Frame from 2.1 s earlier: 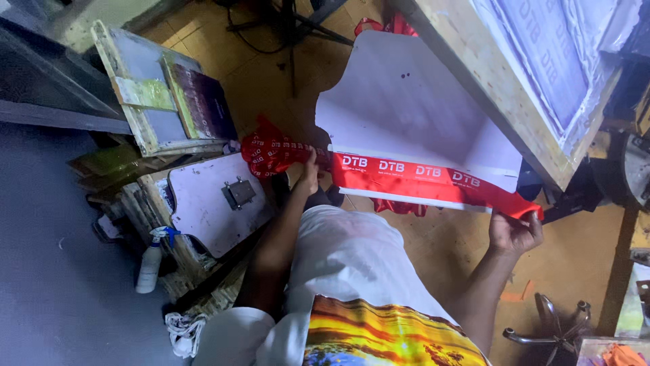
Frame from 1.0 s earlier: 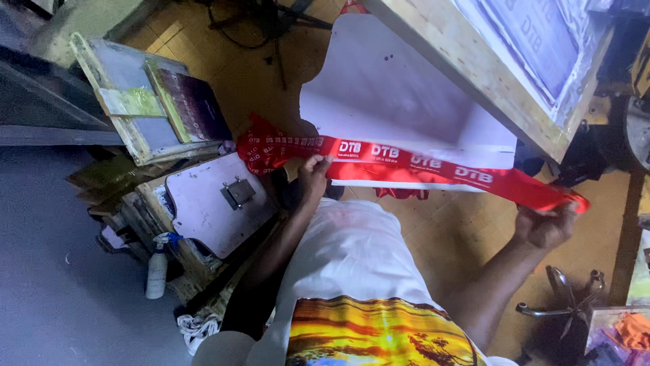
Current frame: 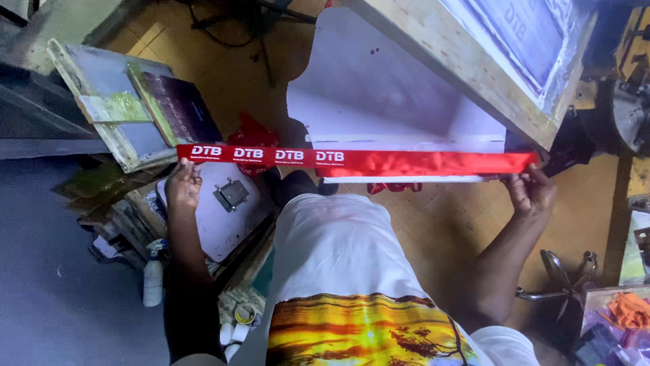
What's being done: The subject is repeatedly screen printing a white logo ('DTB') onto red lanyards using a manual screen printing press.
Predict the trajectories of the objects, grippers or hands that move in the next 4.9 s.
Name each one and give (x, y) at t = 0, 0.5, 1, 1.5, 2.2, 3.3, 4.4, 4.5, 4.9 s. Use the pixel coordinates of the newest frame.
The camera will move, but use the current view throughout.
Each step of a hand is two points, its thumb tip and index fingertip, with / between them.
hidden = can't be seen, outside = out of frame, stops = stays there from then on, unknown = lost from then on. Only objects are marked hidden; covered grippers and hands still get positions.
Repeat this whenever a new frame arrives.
red lanyard ribbon: (361, 160) (349, 158) (341, 153) (338, 155) (345, 156) (375, 150) stops
left hand: (189, 162)/(186, 160) (169, 159)/(171, 160) (160, 156)/(164, 159) (166, 160)/(164, 167) (214, 152)/(195, 157) (319, 198)/(286, 166) (366, 194)/(358, 155) (365, 193)/(354, 154) (363, 185)/(343, 150)
right hand: (528, 165)/(530, 161) (531, 155)/(528, 153) (509, 148)/(510, 149) (505, 151)/(508, 151) (508, 151)/(510, 169) (317, 186)/(334, 149) (401, 165)/(433, 144) (435, 158)/(470, 144) (389, 168)/(421, 147)

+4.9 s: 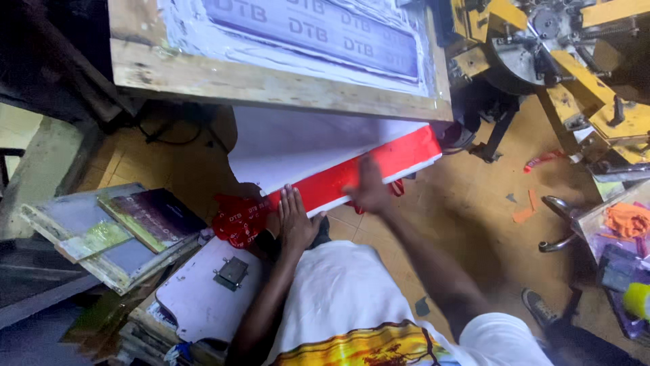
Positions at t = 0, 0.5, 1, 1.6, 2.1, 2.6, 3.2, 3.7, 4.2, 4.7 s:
wooden DTB printing screen: (289, 33) (293, 14) (305, 33) (318, 140) (320, 144) (311, 138) (315, 128) (304, 130) (302, 128) (299, 123)
small grey squeegee: hidden outside outside (425, 57) (372, 94) (364, 76) (412, 135) (325, 167) (390, 132) (239, 191)
left hand: (326, 211)/(296, 188) (298, 225)/(295, 216) (251, 222)/(263, 209) (235, 215)/(238, 223) (246, 199)/(248, 209) (226, 159)/(232, 168) (225, 151)/(233, 162) (226, 151)/(230, 161) (223, 156)/(232, 161) (221, 147)/(225, 157)
right hand: (345, 186)/(363, 157) (335, 125)/(339, 106) (362, 152)/(367, 139) (430, 99)/(437, 93) (370, 96)/(382, 94) (373, 82)/(375, 80) (420, 150)/(425, 143) (352, 182)/(353, 166) (397, 134)/(410, 142) (266, 212)/(274, 198)

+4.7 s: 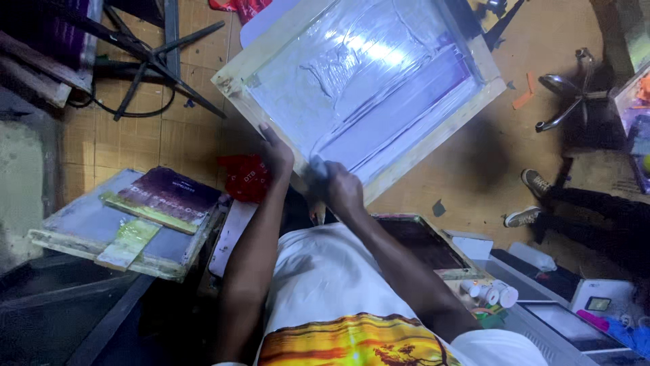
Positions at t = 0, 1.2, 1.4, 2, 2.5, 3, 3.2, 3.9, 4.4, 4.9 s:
red lanyard ribbon: (344, 141) (344, 141) (344, 141) (344, 141) (344, 141) (344, 141) (344, 141) (344, 141) (365, 126) (385, 111)
wooden DTB printing screen: (361, 76) (359, 80) (360, 81) (359, 80) (364, 76) (406, 92) (484, 121) (515, 117) (430, 48) outside
small grey squeegee: (318, 173) (331, 157) (331, 166) (472, 24) outside hidden hidden hidden hidden hidden
left hand: (260, 123)/(259, 130) (255, 118)/(265, 128) (261, 123)/(267, 130) (262, 125)/(268, 137) (296, 193)/(302, 197) (309, 202)/(316, 195) (316, 188)/(331, 198) (304, 190)/(318, 194) (329, 175)/(329, 171) (334, 190)/(322, 177)
right hand: (325, 180)/(328, 163) (340, 171)/(342, 150) (346, 171)/(345, 153) (461, 20)/(464, 20) (446, 30)/(453, 10) (392, 287)/(391, 275) (464, 292)/(461, 284) (507, 267)/(509, 270) (475, 148)/(468, 134) (494, 44)/(487, 52)

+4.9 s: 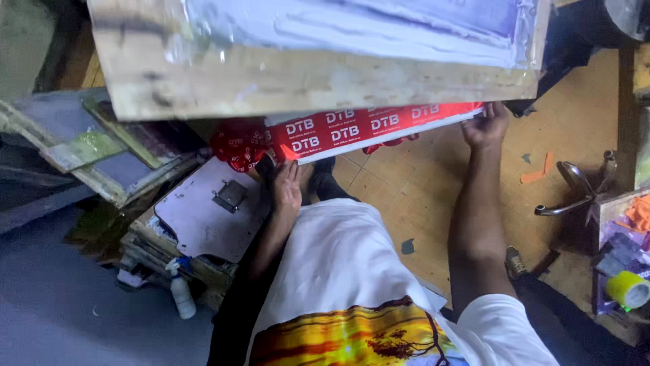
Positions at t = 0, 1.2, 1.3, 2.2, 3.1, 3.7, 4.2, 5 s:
red lanyard ribbon: (381, 125) (367, 143) (356, 145) (327, 153) (319, 157) (320, 159) (317, 162) (313, 166)
left hand: (288, 177)/(284, 160) (206, 186)/(202, 181) (201, 189)/(196, 185) (157, 199)/(156, 201) (154, 199)/(148, 202) stops
right hand: (495, 95)/(487, 100) (528, 102)/(530, 102) (510, 100)/(516, 101) (483, 100)/(490, 98) (482, 99)/(487, 101) (483, 101)/(489, 109) stops

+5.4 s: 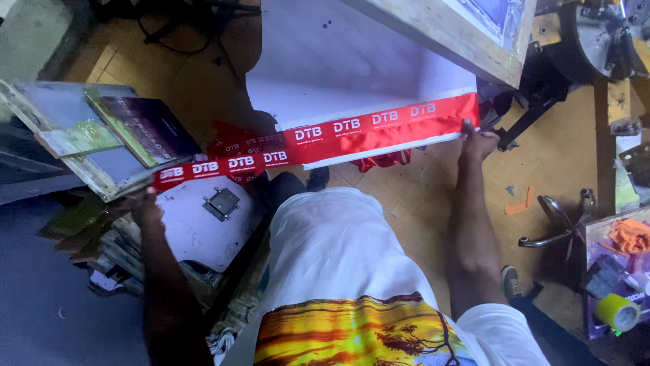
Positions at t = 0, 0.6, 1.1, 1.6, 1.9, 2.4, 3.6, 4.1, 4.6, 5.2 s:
red lanyard ribbon: (355, 124) (355, 124) (355, 124) (355, 124) (355, 124) (355, 124) (370, 128) stops
red lanyard ribbon: (320, 151) (358, 147) stops
left hand: (147, 184)/(148, 186) (329, 186)/(324, 155) (332, 187)/(319, 158) (334, 183)/(321, 157) (332, 180)/(319, 156) (334, 177)/(318, 157) (274, 140)/(273, 152) (267, 137)/(270, 140) (263, 144)/(273, 148) (289, 151)/(287, 152)
right hand: (464, 119)/(484, 133) (363, 169)/(373, 135) (432, 150)/(469, 120) (330, 192)/(332, 156) (347, 181)/(349, 148) (439, 152)/(468, 119) (471, 100)/(461, 106) (494, 109)/(503, 109) (497, 121)/(501, 121) (497, 126)/(498, 119)

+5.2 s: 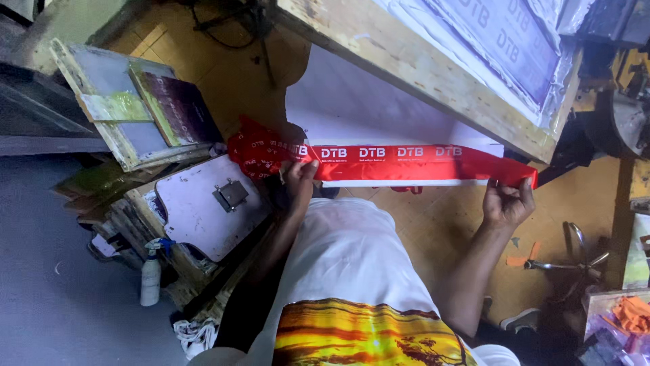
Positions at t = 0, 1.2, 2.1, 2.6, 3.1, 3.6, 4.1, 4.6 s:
red lanyard ribbon: (401, 154) (364, 162) (340, 154) (341, 161) (336, 162) stops
left hand: (315, 162)/(312, 163) (194, 165)/(191, 169) (161, 154)/(162, 159) (165, 167)/(159, 174) (162, 168)/(155, 176) (163, 170)/(158, 178) (166, 166)/(161, 177) (165, 164)/(164, 168)
right hand: (524, 180)/(525, 172) (526, 160)/(527, 161) (501, 153)/(504, 155) (501, 152)/(506, 158) (504, 155)/(507, 160) (504, 156)/(507, 165) (502, 153)/(506, 163) (500, 157)/(503, 158)

